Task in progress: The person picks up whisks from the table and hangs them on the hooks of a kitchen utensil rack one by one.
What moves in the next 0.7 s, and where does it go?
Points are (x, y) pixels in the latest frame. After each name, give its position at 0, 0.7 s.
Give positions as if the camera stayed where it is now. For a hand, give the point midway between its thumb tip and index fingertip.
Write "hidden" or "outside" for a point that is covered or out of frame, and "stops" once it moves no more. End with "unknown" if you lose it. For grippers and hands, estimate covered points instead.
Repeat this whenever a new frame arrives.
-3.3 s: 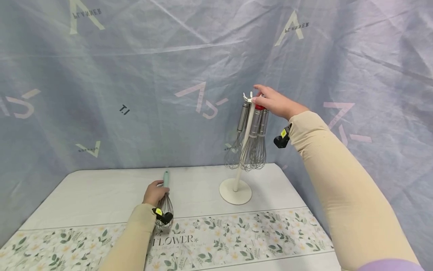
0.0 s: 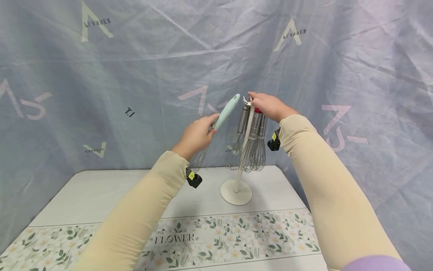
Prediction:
whisk with mint green handle: (212, 131) (221, 135)
left hand: (219, 123) (228, 127)

